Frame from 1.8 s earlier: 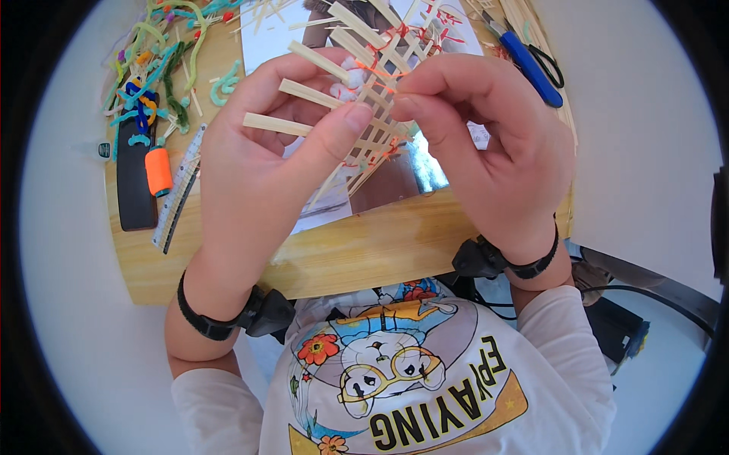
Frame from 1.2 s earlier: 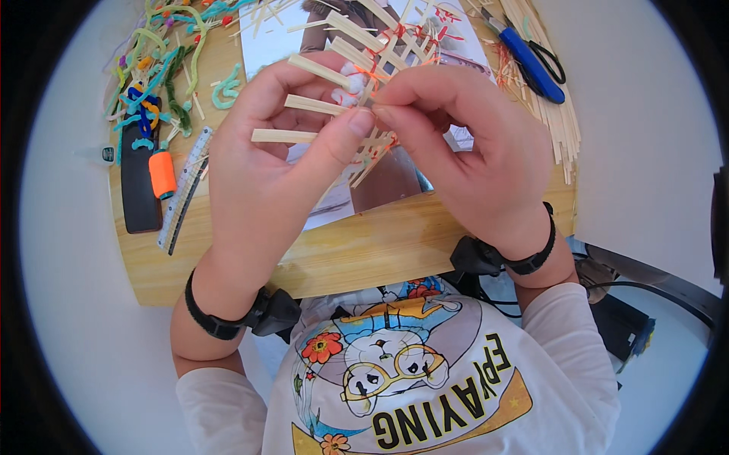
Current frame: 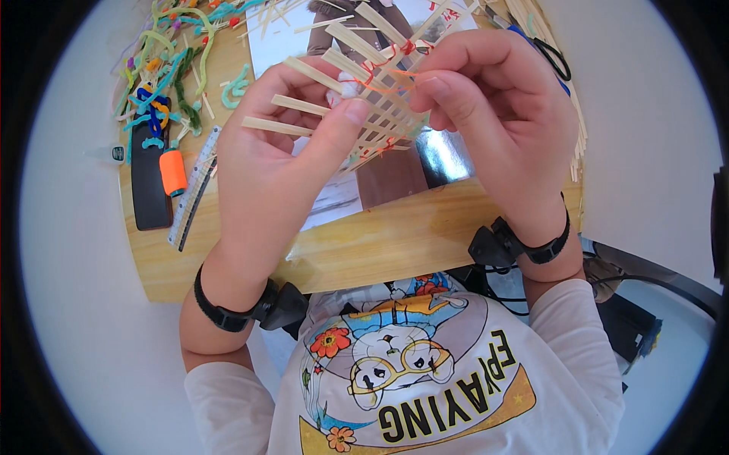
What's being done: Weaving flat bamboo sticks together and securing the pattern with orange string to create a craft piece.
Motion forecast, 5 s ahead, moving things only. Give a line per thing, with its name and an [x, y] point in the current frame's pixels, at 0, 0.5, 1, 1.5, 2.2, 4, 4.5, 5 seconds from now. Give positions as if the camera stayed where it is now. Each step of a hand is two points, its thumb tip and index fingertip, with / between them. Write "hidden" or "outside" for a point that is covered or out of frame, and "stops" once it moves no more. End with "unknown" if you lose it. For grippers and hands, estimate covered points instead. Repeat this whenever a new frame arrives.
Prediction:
woven bamboo stick lattice: [383, 105] [384, 104] [376, 105] [379, 104] [372, 91] [397, 122] [393, 135] [386, 128]
length of orange string: [399, 75] [392, 95] [384, 99] [390, 93] [385, 79] [392, 90] [389, 108] [407, 112]
left hand: [360, 107]/[339, 74] [362, 116]/[344, 72] [366, 123]/[350, 79] [365, 127]/[345, 83] [344, 97]/[325, 71] [325, 124]/[337, 58] [353, 105]/[355, 82] [351, 102]/[345, 82]
right hand: [426, 77]/[423, 63] [413, 112]/[416, 86] [408, 113]/[411, 93] [407, 114]/[406, 93] [420, 95]/[410, 77] [422, 80]/[418, 64] [404, 103]/[397, 83] [439, 104]/[436, 83]

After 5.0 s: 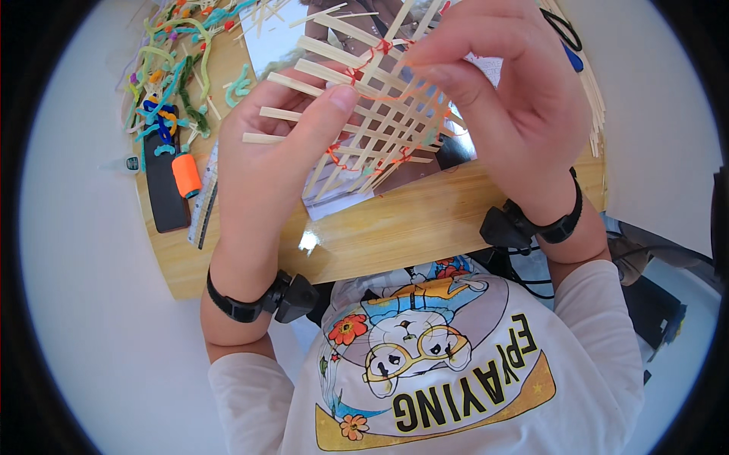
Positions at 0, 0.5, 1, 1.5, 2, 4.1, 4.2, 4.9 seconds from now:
woven bamboo stick lattice: [385, 111] [387, 119] [385, 121] [385, 124] [391, 115] [403, 113] stops
length of orange string: [401, 93] [387, 91] [376, 87] [375, 88] [369, 89] [410, 86] [409, 86] [387, 102]
small metal thread snips: hidden hidden hidden hidden hidden [472, 12] [442, 30] [399, 81]
left hand: [344, 90]/[340, 70] [357, 98]/[352, 82] [356, 102]/[352, 78] [366, 105]/[357, 82] [343, 103]/[352, 78] [347, 99]/[348, 85] stops
right hand: [434, 81]/[428, 60] [409, 87]/[404, 62] [399, 92]/[390, 67] [397, 98]/[388, 69] [388, 96]/[376, 65] [487, 49]/[482, 35] [482, 60]/[473, 41] [452, 94]/[432, 75]

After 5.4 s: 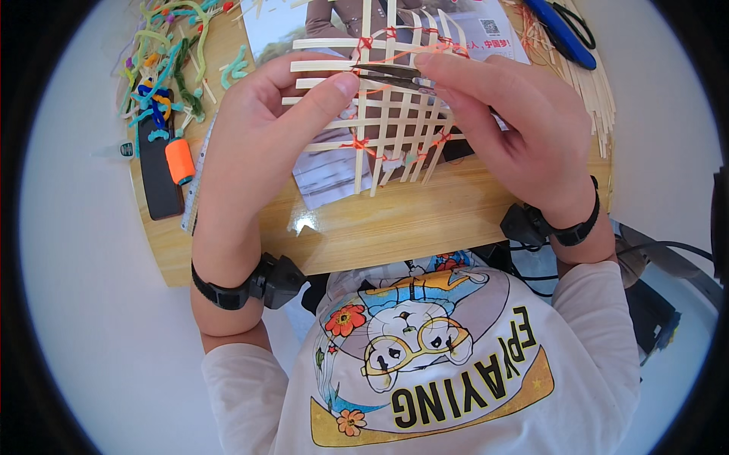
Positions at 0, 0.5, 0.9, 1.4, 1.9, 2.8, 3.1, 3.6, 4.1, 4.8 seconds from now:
woven bamboo stick lattice: [404, 100] [402, 99] [413, 106] [416, 95] [460, 143] [441, 121] [430, 117] [389, 89] [373, 78] [371, 72]
length of orange string: [408, 53] [408, 52] [428, 63] [425, 76] [482, 104] [457, 94] [447, 84] [409, 54] [402, 36] [395, 44]
small metal thread snips: [403, 76] [403, 76] [391, 85] hidden hidden hidden hidden [498, 31] hidden hidden
left hand: [349, 80]/[350, 66] [352, 82]/[350, 65] [363, 92]/[359, 76] [358, 91]/[352, 66] [345, 126]/[367, 76] [347, 104]/[357, 62] [333, 96]/[345, 62] [291, 81]/[296, 43] [276, 70]/[280, 42] [284, 68]/[282, 42]
right hand: [455, 89]/[429, 67] [455, 89]/[428, 64] [471, 130]/[422, 80] outside [452, 98]/[418, 73] [522, 27]/[474, 6] outside/[531, 1] outside [498, 44]/[467, 38] [473, 63]/[466, 62]

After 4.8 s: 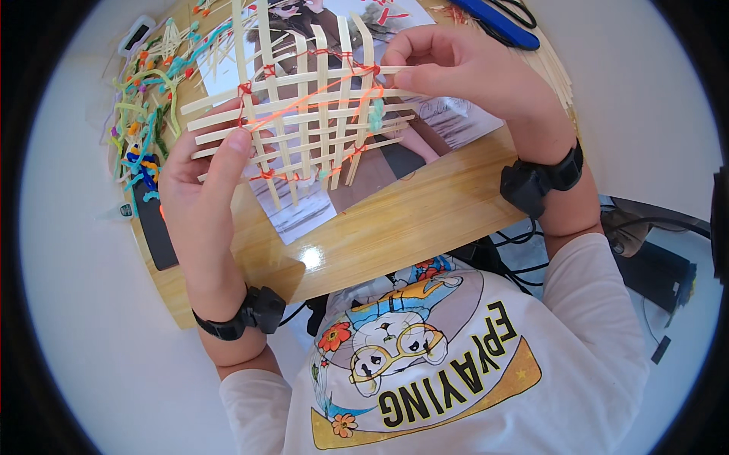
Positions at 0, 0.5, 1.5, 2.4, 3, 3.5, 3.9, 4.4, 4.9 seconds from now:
woven bamboo stick lattice: [311, 117] [298, 114] [307, 118] [305, 119] [299, 124] [293, 120] [298, 121] [295, 109] [289, 109]
length of orange string: [325, 88] [309, 82] [326, 79] [347, 78] [348, 75] [338, 67] [347, 69] [372, 56] [364, 49]
left hand: [237, 132]/[234, 107] [214, 131]/[220, 104] [227, 133]/[231, 107] [226, 129]/[231, 107] [216, 126]/[233, 109] [208, 123]/[227, 107] [213, 126]/[232, 106] [213, 122]/[230, 103] [207, 123]/[230, 103]
right hand: [396, 85]/[393, 84] [441, 14]/[411, 37] [413, 48]/[392, 71] [418, 51]/[403, 66] [427, 50]/[427, 63] [435, 23]/[415, 47] [414, 44]/[389, 57] [440, 19]/[424, 30] [444, 27]/[435, 43]

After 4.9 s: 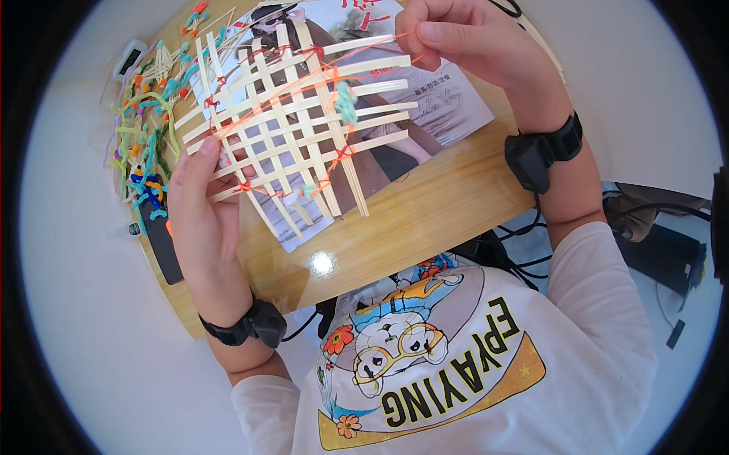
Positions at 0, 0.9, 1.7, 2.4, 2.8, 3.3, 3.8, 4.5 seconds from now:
woven bamboo stick lattice: [279, 123] [328, 139] [350, 154] [360, 165] [332, 140] [326, 140] [333, 165] [323, 167]
length of orange string: [342, 59] [334, 144] [350, 168] [337, 180] [309, 149] [400, 24] [469, 20] [433, 37]
left hand: [202, 144]/[222, 122] [246, 149]/[250, 124] [272, 171]/[268, 135] [286, 172]/[282, 130] [253, 150]/[249, 117] [257, 148]/[252, 115] [277, 158]/[279, 131] [280, 175]/[267, 132]
right hand: [418, 27]/[411, 45] [465, 15]/[431, 26] [333, 133]/[291, 109] [320, 140]/[295, 127] [357, 19]/[352, 26] outside outside outside

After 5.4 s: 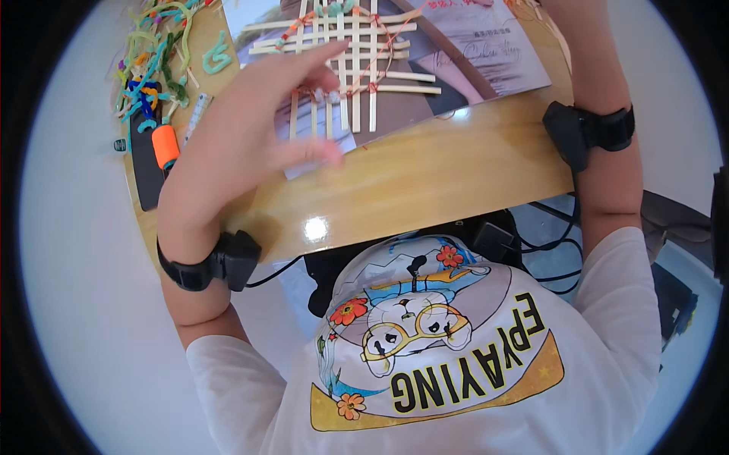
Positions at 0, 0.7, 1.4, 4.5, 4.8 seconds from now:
length of orange string: [393, 45] [436, 30] [438, 34] [411, 40] [404, 84]
right hand: outside outside outside outside [370, 42]/[315, 7]

